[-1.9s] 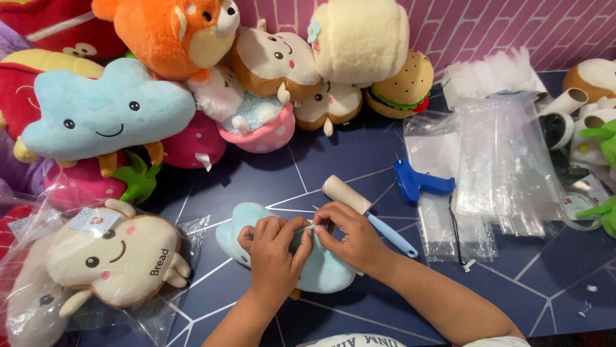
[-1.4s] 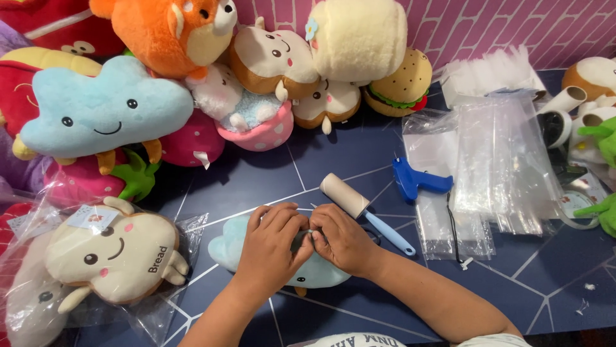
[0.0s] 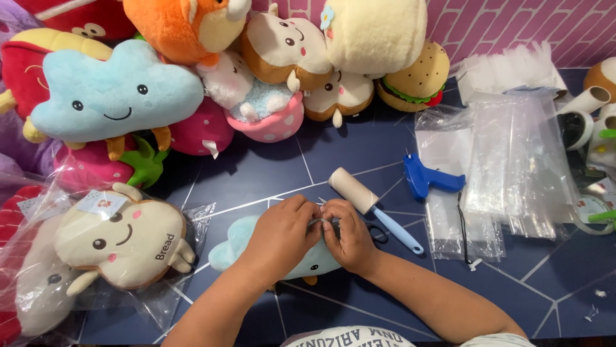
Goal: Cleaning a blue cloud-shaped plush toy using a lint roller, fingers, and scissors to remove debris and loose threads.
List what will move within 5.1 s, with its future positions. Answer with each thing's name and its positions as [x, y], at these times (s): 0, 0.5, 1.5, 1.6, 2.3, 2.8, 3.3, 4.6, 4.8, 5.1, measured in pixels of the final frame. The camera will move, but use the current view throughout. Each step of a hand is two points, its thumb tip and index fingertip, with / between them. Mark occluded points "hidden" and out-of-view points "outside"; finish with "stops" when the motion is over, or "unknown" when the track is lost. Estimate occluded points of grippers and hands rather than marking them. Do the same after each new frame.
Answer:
left hand: [315, 222]/[314, 216] [311, 223]/[310, 216] [312, 224]/[313, 222] [316, 227]/[313, 221] [309, 233]/[309, 224] [309, 223]/[306, 224] [311, 223]/[306, 221] [309, 229]/[313, 224] [310, 235]/[306, 233] [311, 235]/[310, 236]
right hand: [324, 221]/[323, 217] [322, 220]/[319, 215] [323, 225]/[323, 220] [324, 225]/[323, 220] [320, 232]/[318, 226] [317, 220]/[313, 223] [314, 222]/[314, 222] [317, 220]/[318, 221] [320, 232]/[320, 230] [322, 235]/[324, 234]

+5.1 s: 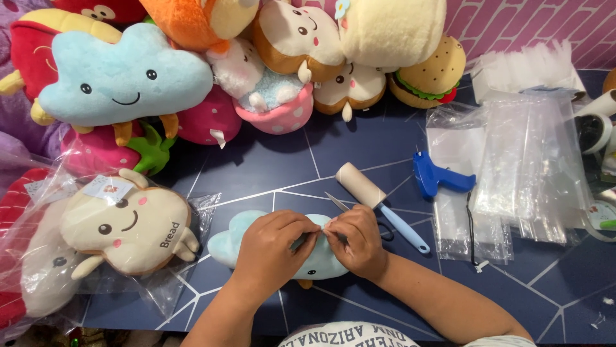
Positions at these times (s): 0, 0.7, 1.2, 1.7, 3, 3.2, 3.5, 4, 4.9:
small light blue cloud plush toy: [279, 247] [282, 244] [286, 245] [290, 246] [286, 243] [290, 242] [290, 243] [294, 236] [292, 234]
left hand: [316, 229]/[315, 230] [312, 224]/[313, 228] [314, 228]/[317, 230] [314, 235]/[317, 234] [309, 219]/[310, 216] [329, 237]/[317, 209] [335, 236]/[320, 210] [336, 230]/[321, 204] [319, 214]/[317, 210]
right hand: [327, 230]/[330, 229] [320, 226]/[324, 225] [320, 230]/[321, 229] [321, 232]/[325, 232] [324, 213]/[319, 215] [327, 210]/[322, 214] [333, 226]/[327, 215] [331, 217]/[328, 211] [324, 217]/[326, 213]

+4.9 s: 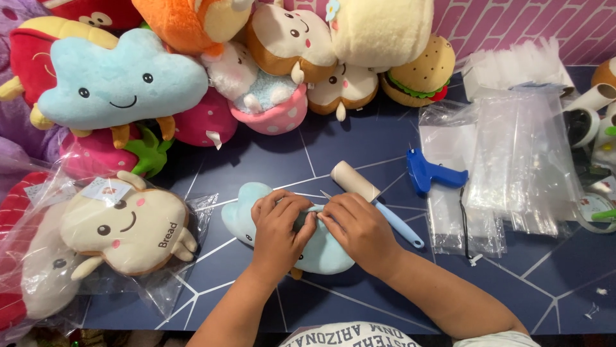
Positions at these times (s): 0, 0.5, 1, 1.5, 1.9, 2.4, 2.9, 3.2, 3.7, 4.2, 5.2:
left hand: [315, 211]/[313, 207] [312, 210]/[313, 208] [308, 212]/[307, 206] [308, 209]/[307, 209] [312, 227]/[302, 199] [315, 226]/[306, 200] [315, 226]/[311, 204] [316, 231]/[311, 207] [323, 230]/[309, 209] [321, 227]/[313, 210] [326, 222]/[319, 209]
right hand: [320, 214]/[322, 209] [313, 213]/[319, 208] [314, 210]/[316, 212] [314, 210]/[309, 209] [314, 212]/[315, 203] [315, 210]/[315, 206] [321, 217]/[317, 211] [320, 220]/[326, 220] [322, 219]/[323, 218] [320, 222]/[323, 221] [326, 211]/[332, 218]

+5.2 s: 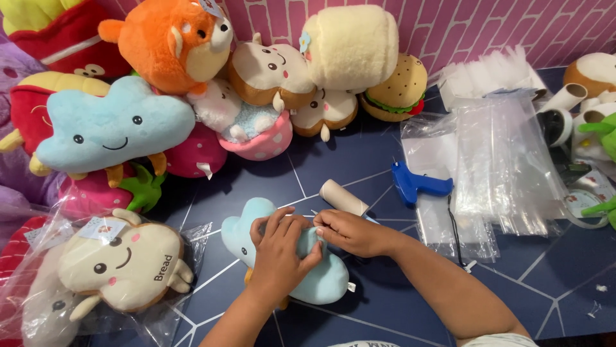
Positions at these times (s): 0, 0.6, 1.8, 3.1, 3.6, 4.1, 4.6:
left hand: [317, 241]/[309, 229] [317, 240]/[313, 234] [314, 233]/[311, 226] [309, 225]/[310, 229] stops
right hand: [317, 230]/[324, 236] [320, 230]/[320, 237] [312, 227]/[312, 225] stops

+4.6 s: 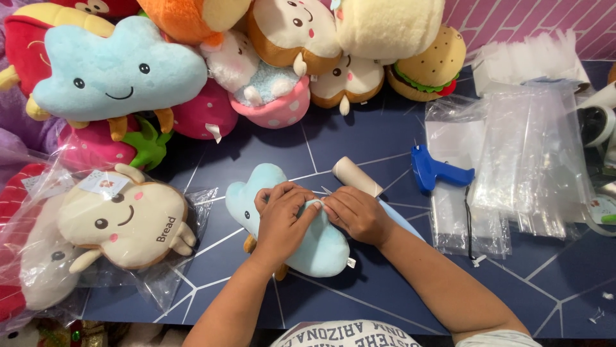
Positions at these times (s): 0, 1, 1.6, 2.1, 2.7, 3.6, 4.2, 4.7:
small light blue cloud plush toy: [286, 223] [283, 224] [281, 223] [280, 222] [281, 223] [270, 221] stops
left hand: [318, 201]/[318, 207] [318, 210]/[316, 206] [318, 216]/[317, 208] [314, 209]/[315, 207] [315, 216]/[315, 210] [315, 216]/[310, 206] [309, 215]/[307, 213] [308, 209]/[306, 209]
right hand: [322, 206]/[322, 200] [322, 210]/[322, 203] [321, 207]/[321, 204] [321, 202]/[320, 205] [323, 208]/[321, 208] [315, 208]/[313, 203] [311, 215]/[310, 210] [315, 212]/[313, 209]

